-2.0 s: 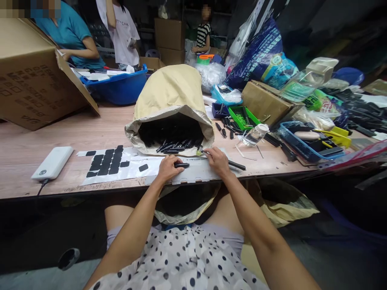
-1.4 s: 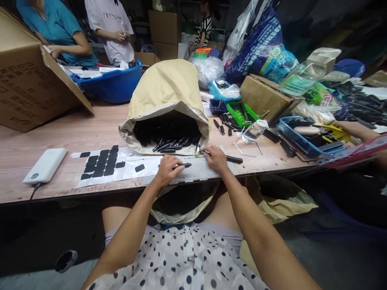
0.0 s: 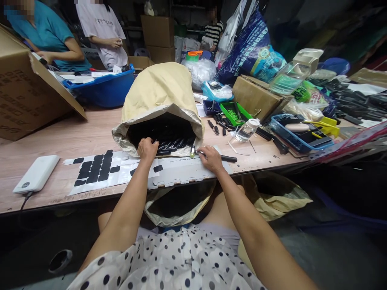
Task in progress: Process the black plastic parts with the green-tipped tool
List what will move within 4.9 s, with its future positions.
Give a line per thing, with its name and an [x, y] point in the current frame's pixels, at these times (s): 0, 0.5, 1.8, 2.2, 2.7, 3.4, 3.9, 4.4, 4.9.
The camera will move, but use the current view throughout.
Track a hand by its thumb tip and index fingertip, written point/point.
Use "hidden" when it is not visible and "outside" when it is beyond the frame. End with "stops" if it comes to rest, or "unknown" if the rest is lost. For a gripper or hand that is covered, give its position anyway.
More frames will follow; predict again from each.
black plastic part: hidden [174, 165] [174, 166] [173, 166] [190, 196] hidden hidden hidden hidden
left hand: [157, 142]/[155, 143] [175, 168]/[175, 165] [174, 169]/[174, 165] [174, 168]/[174, 165] [190, 196]/[188, 201] [190, 205]/[191, 206] [154, 147]/[153, 149] [170, 164]/[170, 164] [170, 165]/[170, 163]

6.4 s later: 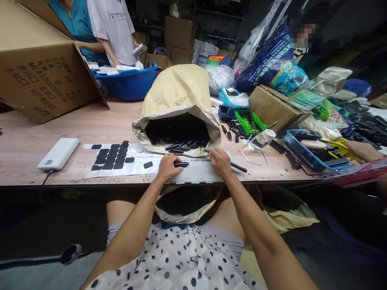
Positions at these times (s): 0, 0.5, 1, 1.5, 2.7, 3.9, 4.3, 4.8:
black plastic part: [181, 164] [195, 183] hidden hidden hidden hidden hidden hidden
black plastic part: hidden hidden hidden hidden [180, 162] [180, 163] [180, 161] [197, 199]
left hand: [181, 168]/[181, 164] [192, 187]/[194, 185] [186, 200]/[189, 199] [203, 152]/[206, 151] [180, 165]/[180, 162] [181, 165]/[180, 163] [181, 162]/[181, 161] [197, 200]/[197, 200]

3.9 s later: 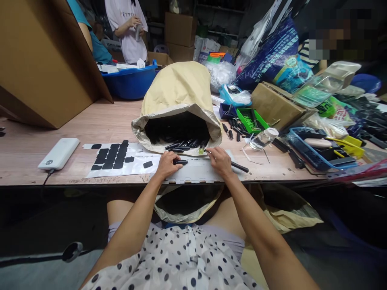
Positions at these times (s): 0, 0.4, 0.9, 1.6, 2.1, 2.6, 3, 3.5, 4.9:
green-tipped tool with black handle: [224, 160] [223, 160] [224, 159] [223, 160] [222, 160] [223, 160] [220, 162] [206, 171] [225, 161]
black plastic part: [180, 162] [180, 160] [197, 198] hidden hidden hidden hidden hidden hidden
black plastic part: hidden hidden hidden hidden [170, 146] [181, 163] [181, 163] [180, 163] [198, 198]
left hand: [181, 165]/[180, 162] [181, 161]/[181, 161] [198, 200]/[197, 199] [194, 201]/[196, 200] [171, 144]/[169, 145] [183, 163]/[183, 163] [182, 165]/[182, 163] [182, 166]/[181, 164] [198, 199]/[198, 199]
right hand: [208, 153]/[203, 151] [207, 154]/[203, 152] [207, 154]/[203, 152] [207, 154]/[203, 152] [206, 154]/[202, 152] [207, 154]/[203, 152] [206, 154]/[199, 150] [190, 162]/[183, 158] [208, 155]/[204, 153]

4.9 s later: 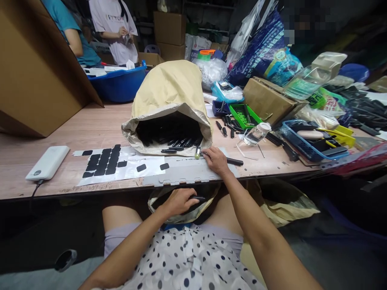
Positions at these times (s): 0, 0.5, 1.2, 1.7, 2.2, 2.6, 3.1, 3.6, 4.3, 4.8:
green-tipped tool with black handle: [220, 159] [219, 159] [219, 158] [220, 159] [206, 172] [205, 174] [214, 162] [218, 159] stops
black plastic part: [169, 151] [169, 151] [165, 149] [177, 166] [177, 166] [176, 165] [176, 166] [181, 170] hidden hidden
left hand: [195, 199]/[196, 199] [187, 206]/[189, 204] [167, 150]/[170, 149] [178, 169]/[179, 164] [177, 168]/[179, 165] [177, 167]/[180, 165] [177, 167]/[178, 164] [181, 172]/[183, 169] [184, 200]/[188, 194] [184, 156]/[186, 154]
right hand: [203, 154]/[200, 153] [203, 155]/[199, 153] [203, 154]/[199, 153] [203, 154]/[199, 153] [190, 163]/[182, 158] [188, 166]/[180, 163] [199, 155]/[194, 152] [202, 154]/[198, 152] stops

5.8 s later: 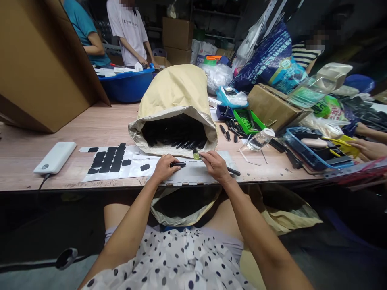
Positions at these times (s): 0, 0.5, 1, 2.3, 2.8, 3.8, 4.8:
green-tipped tool with black handle: [217, 164] [202, 171] [216, 164] [223, 161] [222, 161] [207, 170] [223, 163]
left hand: [178, 167]/[179, 164] [178, 167]/[179, 166] [179, 168]/[179, 165] [195, 212]/[197, 209] [166, 144]/[167, 143] [180, 167]/[181, 164] [181, 168]/[181, 165]
right hand: [201, 158]/[195, 155] [186, 164]/[180, 162] [200, 157]/[194, 155] [207, 158]/[203, 156] [206, 158]/[202, 156] [192, 162]/[185, 158] [205, 157]/[201, 156]

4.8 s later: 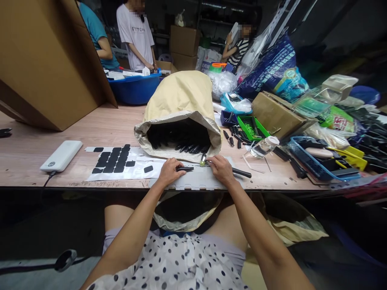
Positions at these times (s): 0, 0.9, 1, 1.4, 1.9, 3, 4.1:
green-tipped tool with black handle: [226, 168] [224, 168] [224, 168] [223, 169] [224, 168] [209, 176] [224, 166]
black plastic part: hidden hidden hidden [181, 148] [171, 152] [183, 168] [185, 168]
left hand: [184, 171]/[184, 168] [183, 208]/[189, 205] [185, 216]/[191, 212] [181, 146]/[184, 149] [170, 155]/[171, 153] [184, 171]/[185, 170] [184, 170]/[184, 167]
right hand: [209, 161]/[204, 160] [208, 163]/[204, 160] [208, 162]/[204, 160] [207, 163]/[204, 160] [207, 162]/[204, 160] [192, 169]/[185, 164] [208, 161]/[204, 160]

